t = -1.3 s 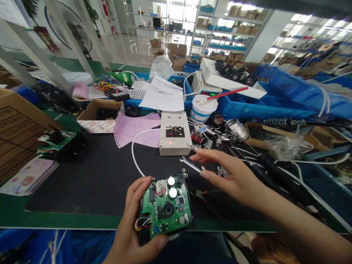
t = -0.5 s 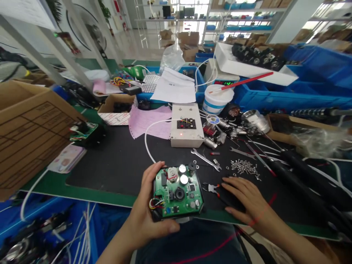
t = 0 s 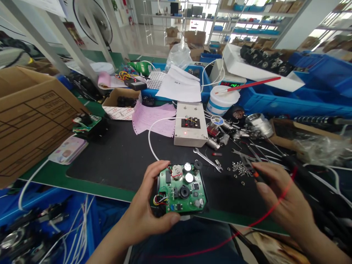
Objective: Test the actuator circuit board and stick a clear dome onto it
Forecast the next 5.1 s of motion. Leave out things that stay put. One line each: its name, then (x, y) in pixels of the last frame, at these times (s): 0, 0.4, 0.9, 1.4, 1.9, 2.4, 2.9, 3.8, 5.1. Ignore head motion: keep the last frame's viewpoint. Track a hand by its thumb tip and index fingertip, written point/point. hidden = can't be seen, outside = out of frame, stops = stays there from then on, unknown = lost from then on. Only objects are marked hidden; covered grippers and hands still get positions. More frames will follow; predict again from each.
actuator with green circuit board: (181, 189) (179, 190) (179, 191) (179, 190) (179, 189) (179, 188) (180, 189) (179, 189) (171, 191)
black and red cutting pliers: (260, 176) (280, 154) (227, 152) (225, 149) (225, 144) (218, 154) (210, 165) (209, 166) (217, 191)
left hand: (177, 215)/(168, 166) (175, 209)/(165, 166) (175, 209)/(166, 166) (173, 211)/(165, 166) (175, 210)/(164, 164) (180, 211)/(166, 165) (181, 210)/(166, 164) (180, 210)/(165, 165) (163, 209)/(155, 163)
right hand: (255, 183)/(248, 166) (264, 172)/(252, 148) (235, 162)/(214, 148) (227, 162)/(210, 148) (226, 163)/(208, 148) (220, 166)/(206, 152) (219, 168)/(204, 154) (217, 169)/(204, 155) (216, 188)/(212, 179)

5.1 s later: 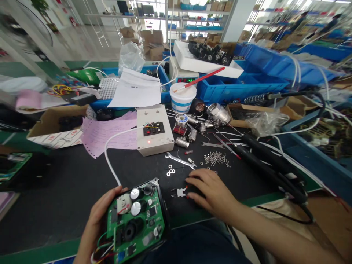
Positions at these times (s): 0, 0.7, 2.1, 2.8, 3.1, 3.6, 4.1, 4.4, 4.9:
actuator with green circuit board: (136, 222) (116, 222) (129, 226) (128, 227) (129, 227) (130, 226) (127, 225) (128, 226) (130, 225)
black and red cutting pliers: (194, 192) (193, 194) (194, 193) (156, 175) (153, 189) (184, 168) (189, 197) stops
left hand: (125, 255)/(112, 195) (87, 263)/(103, 194) outside/(108, 201) outside/(110, 202) (125, 263)/(111, 201) (124, 263)/(110, 202) outside/(109, 189) outside/(109, 190) outside/(110, 188)
right hand: (190, 191)/(185, 183) (182, 163)/(182, 167) (198, 210)/(186, 193) (165, 191)/(148, 184) (163, 193)/(149, 187) (193, 181)/(178, 175) (183, 173)/(183, 173) (180, 167)/(179, 170) (183, 167)/(185, 173)

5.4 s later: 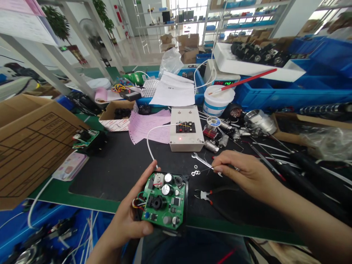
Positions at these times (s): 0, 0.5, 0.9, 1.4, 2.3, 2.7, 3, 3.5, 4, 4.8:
short thin wire: (211, 166) (212, 168) (208, 167) (210, 159) (203, 166) (203, 167) (202, 167) (202, 166) (198, 164) (204, 168)
right hand: (216, 164)/(213, 171) (223, 166)/(213, 168) (210, 165)/(207, 172) (208, 155)/(203, 164) (195, 170)/(196, 176) (196, 170)/(198, 178) (195, 171)/(197, 180) (194, 165)/(209, 186) (192, 167)/(193, 174) (196, 166)/(206, 186)

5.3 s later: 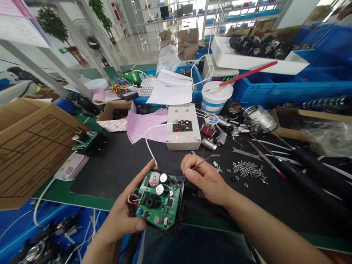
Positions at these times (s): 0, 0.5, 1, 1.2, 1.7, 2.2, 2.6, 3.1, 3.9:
actuator with green circuit board: (158, 201) (157, 200) (157, 200) (157, 200) (159, 202) (163, 202) (168, 207) (170, 206) (168, 202)
short thin wire: (195, 166) (196, 166) (196, 168) (196, 169) (195, 169) (200, 170) (203, 170) (221, 160) (216, 160)
left hand: (141, 226)/(149, 164) (142, 224)/(149, 164) (141, 225)/(149, 164) (141, 225)/(149, 164) (142, 236)/(150, 166) (168, 195)/(172, 175) (181, 180)/(182, 188) (181, 180)/(180, 188) (179, 203)/(181, 180)
right hand: (185, 172)/(187, 177) (186, 168)/(189, 174) (185, 174)/(186, 179) (184, 178)/(183, 180) (182, 169)/(194, 179) (181, 169)/(197, 181) (191, 172)/(191, 175) (220, 164)/(217, 156) (222, 161)/(213, 156)

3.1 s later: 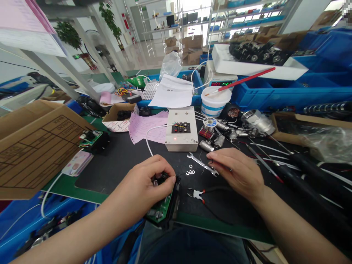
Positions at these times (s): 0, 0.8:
left hand: (174, 177)/(174, 184) (172, 198)/(175, 177)

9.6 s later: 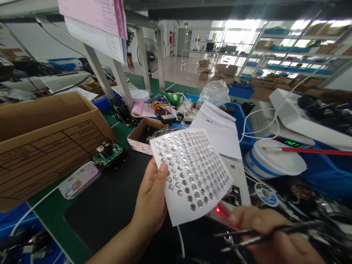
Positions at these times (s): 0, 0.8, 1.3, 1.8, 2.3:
white sheet of clear domes: (190, 172) (198, 175) (194, 171) (195, 176) (194, 179)
metal tweezers: (267, 233) (268, 203) (264, 259) (264, 234) (264, 205)
left hand: (168, 160)/(167, 151) (204, 198)/(201, 203) (200, 199)/(194, 206) (202, 203)/(203, 202) (206, 211)/(207, 216)
right hand: (260, 218)/(244, 219) (258, 201)/(241, 194) (232, 249)/(234, 252) unknown

